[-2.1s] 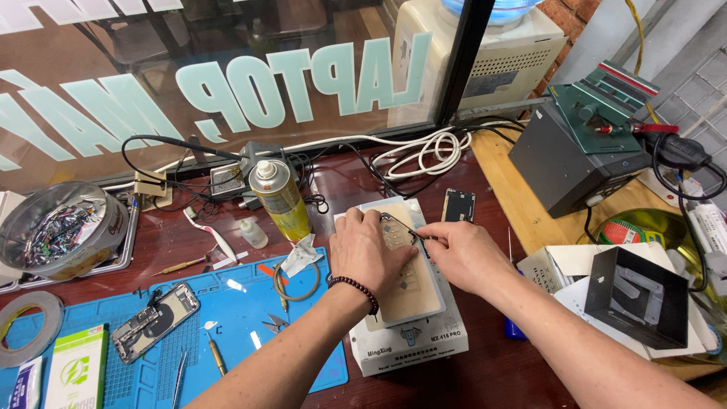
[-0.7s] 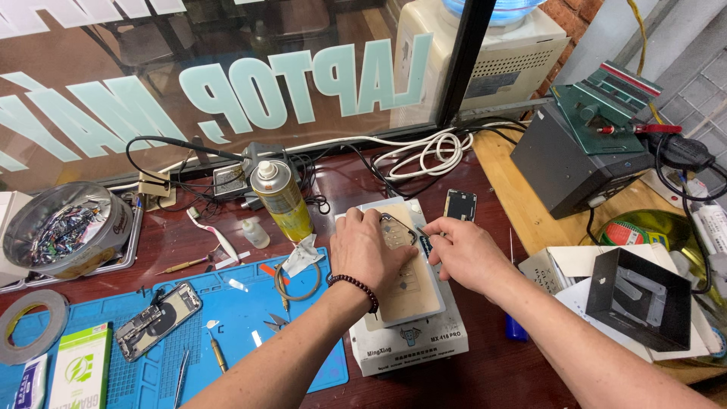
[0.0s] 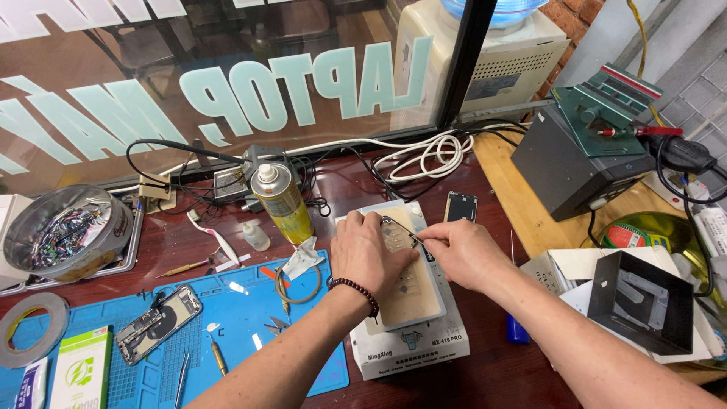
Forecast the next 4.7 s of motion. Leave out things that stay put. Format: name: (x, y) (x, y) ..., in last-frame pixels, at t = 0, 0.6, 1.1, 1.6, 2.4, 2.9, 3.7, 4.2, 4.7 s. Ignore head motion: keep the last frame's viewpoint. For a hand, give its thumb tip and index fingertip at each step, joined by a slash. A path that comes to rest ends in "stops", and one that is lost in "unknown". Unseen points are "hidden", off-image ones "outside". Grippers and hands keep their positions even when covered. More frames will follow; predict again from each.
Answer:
small thin metal blade: (416, 237) (417, 237) (415, 237) (417, 236) (417, 238) (416, 238) (408, 228) (406, 218) (434, 221)
left hand: (412, 256)/(379, 229) (414, 255)/(378, 227) (413, 255)/(378, 230) (413, 255)/(377, 229) (413, 255)/(378, 229) (415, 256)/(378, 227) (415, 256)/(378, 230) (412, 257)/(378, 231) (409, 269)/(394, 231)
right hand: (428, 243)/(418, 239) (425, 241)/(420, 234) (423, 240)/(420, 235) (427, 244)/(422, 236) (423, 241)/(419, 235) (423, 242)/(421, 237) (416, 236)/(413, 226) (412, 228)/(414, 225) (424, 222)/(426, 219)

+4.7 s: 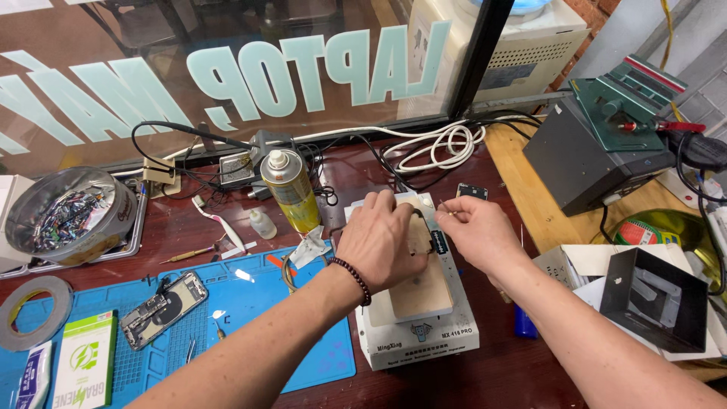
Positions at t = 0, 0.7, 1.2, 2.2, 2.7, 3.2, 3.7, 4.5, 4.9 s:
black phone screen frame: (409, 233) (407, 238) (394, 238) stops
small thin metal blade: (446, 212) (454, 233) (450, 242) (435, 247) (440, 257) (436, 255) (435, 253) (420, 241) (416, 234)
left hand: (421, 261)/(406, 222) (391, 239)/(374, 200) (346, 211)/(348, 209) (436, 276)/(370, 198) stops
right hand: (437, 214)/(438, 211) (453, 240)/(450, 235) (435, 252)/(436, 237) (445, 256)/(439, 246) (444, 261)/(437, 250) (441, 262)/(439, 251) (436, 261)/(439, 256) (426, 248)/(430, 246) (421, 241)/(427, 238)

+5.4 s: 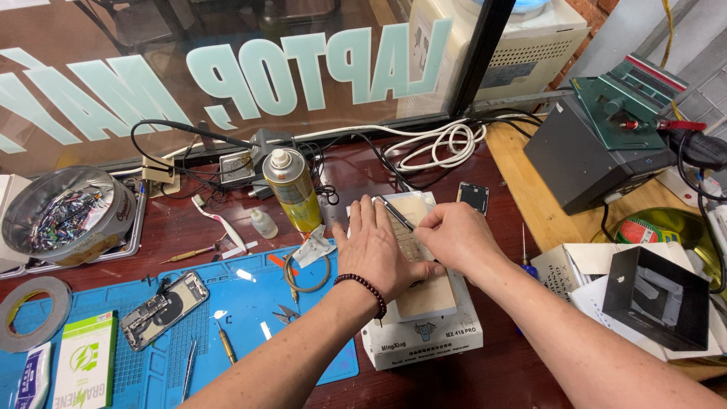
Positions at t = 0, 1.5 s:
small thin metal blade: (415, 227) (421, 209)
right hand: (418, 234)/(424, 232) (427, 217)/(422, 216)

